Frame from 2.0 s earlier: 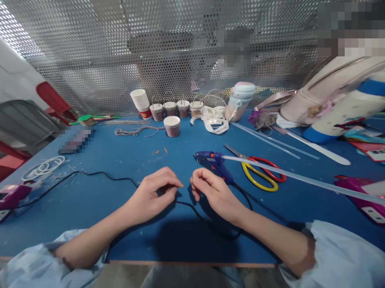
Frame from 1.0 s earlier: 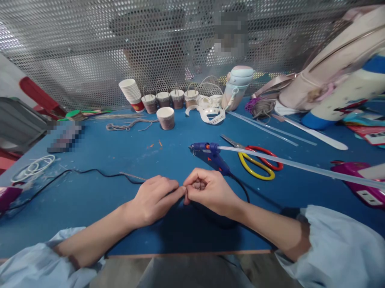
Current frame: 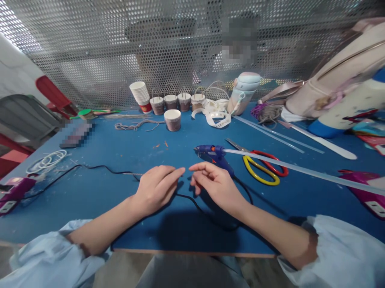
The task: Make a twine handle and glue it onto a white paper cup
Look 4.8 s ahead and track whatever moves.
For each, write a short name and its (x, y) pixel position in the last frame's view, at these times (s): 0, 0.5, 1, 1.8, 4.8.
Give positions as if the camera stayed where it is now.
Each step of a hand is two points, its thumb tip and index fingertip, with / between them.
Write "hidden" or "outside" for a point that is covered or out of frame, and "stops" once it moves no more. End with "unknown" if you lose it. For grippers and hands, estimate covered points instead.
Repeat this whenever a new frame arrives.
short twine piece: (136, 174) (141, 181) (175, 156) (173, 162) (165, 164)
left hand: (175, 179)/(185, 170) (180, 181)/(188, 169) (163, 162)/(166, 160) (168, 166)/(170, 169) (174, 125)/(164, 106)
right hand: (191, 173)/(189, 173) (189, 174)/(189, 178) (201, 162)/(198, 158) (184, 158)/(182, 148) (187, 179)/(180, 181)

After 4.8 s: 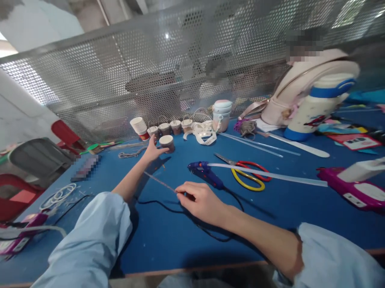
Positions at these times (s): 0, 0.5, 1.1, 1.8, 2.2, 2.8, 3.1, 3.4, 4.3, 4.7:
short twine piece: (161, 182) (175, 156) (182, 156) (161, 196) (167, 183) (156, 209) (156, 210) (167, 190) (185, 162) (186, 164)
twine-wrapped white paper cup: (167, 144) (165, 164) (171, 199) stops
loose twine bundle: (131, 154) (131, 154) (131, 154) (143, 160) (157, 156) (178, 151) (173, 151) stops
left hand: (169, 148)/(159, 133) (170, 168)/(157, 144) (157, 216)/(159, 205) (154, 166)/(158, 168) unknown
right hand: (180, 193)/(174, 195) (186, 179)/(180, 178) (188, 176)/(184, 176) (177, 197)/(175, 201) (180, 192)/(175, 196) (177, 205)/(174, 210) (176, 206)/(173, 211) (177, 201)/(175, 205) (184, 182)/(185, 183) (184, 183)/(184, 183)

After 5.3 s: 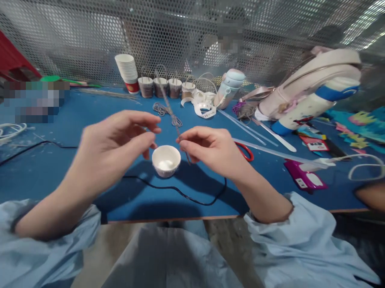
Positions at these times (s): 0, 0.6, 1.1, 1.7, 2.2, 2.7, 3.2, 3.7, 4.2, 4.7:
short twine piece: (171, 112) (164, 136) (163, 137) (161, 138) (161, 134) (163, 132) (165, 133) (167, 139) (167, 145) (167, 148)
right hand: (180, 143)/(179, 145) (174, 144)/(173, 150) (174, 149)/(177, 154) (173, 149)/(173, 151) (174, 148)/(175, 146) (172, 148)/(175, 148) (174, 147)/(178, 148) (178, 152)/(176, 154) (179, 154)/(176, 155) (181, 155)/(178, 156)

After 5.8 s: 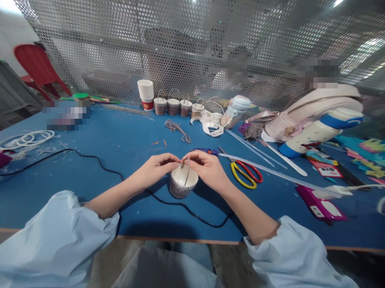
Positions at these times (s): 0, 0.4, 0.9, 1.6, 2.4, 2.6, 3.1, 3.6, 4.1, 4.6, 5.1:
short twine piece: (188, 173) (189, 172) (184, 173) (174, 175) (155, 162) (152, 156) (145, 149) (151, 156) (155, 177) (180, 176) (187, 165)
twine-wrapped white paper cup: (183, 182) (183, 182) (183, 182) (183, 182) (177, 188) (180, 185) (180, 183) (179, 173) stops
left hand: (180, 164)/(182, 165) (181, 166)/(184, 165) (184, 167)/(185, 168) (183, 166)/(183, 167) (181, 165)/(183, 165) (178, 161)/(181, 161) (180, 159)/(177, 160) (180, 165)/(184, 164) (179, 171)/(190, 169) (182, 171)/(192, 168) (188, 168)/(189, 170)
right hand: (185, 161)/(183, 160) (185, 161)/(182, 161) (185, 162)/(181, 165) (188, 170)/(184, 170) (185, 166)/(180, 167) (186, 163)/(182, 162) (186, 167)/(186, 164) (185, 167)/(183, 170) (187, 167)/(187, 173) (191, 166)/(191, 169) (191, 163)/(188, 167)

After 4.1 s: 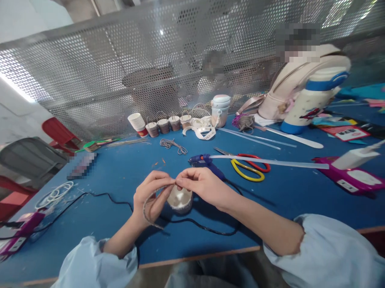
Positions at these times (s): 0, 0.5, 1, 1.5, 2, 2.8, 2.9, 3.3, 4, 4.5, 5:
short twine piece: (146, 200) (170, 192) (175, 179) (174, 175) (161, 166) (159, 168) (160, 167) (166, 169) stops
blue hot glue gun: (204, 162) (204, 162) (204, 162) (204, 162) (204, 162) (202, 159) (199, 165) (196, 178) (198, 181) (198, 179) (202, 175)
left hand: (171, 187)/(178, 182) (173, 187)/(180, 181) (176, 183)/(179, 183) (175, 180)/(181, 176) (163, 171)/(167, 169) (161, 170)/(163, 169) (162, 171)/(164, 169) (164, 173)/(169, 171) stops
right hand: (172, 182)/(177, 187) (176, 180)/(179, 182) (178, 177)/(177, 181) (178, 177)/(179, 178) (213, 174)/(212, 173) (199, 167)/(199, 170) (195, 172)/(197, 174) (192, 183)/(193, 182) (194, 186)/(197, 186) (195, 185)/(198, 186) (195, 181)/(203, 185)

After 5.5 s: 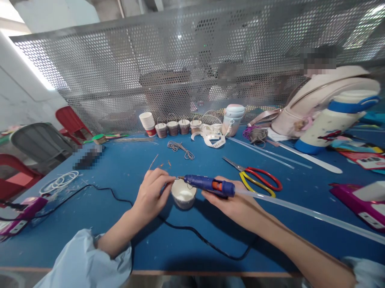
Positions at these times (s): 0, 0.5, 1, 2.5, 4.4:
blue hot glue gun: (211, 185) (214, 184) (215, 181) (216, 178) (213, 180)
right hand: (203, 190)/(213, 198) (206, 190)/(206, 194) (206, 190)/(210, 199) (205, 185)/(218, 195) (208, 185)/(224, 203)

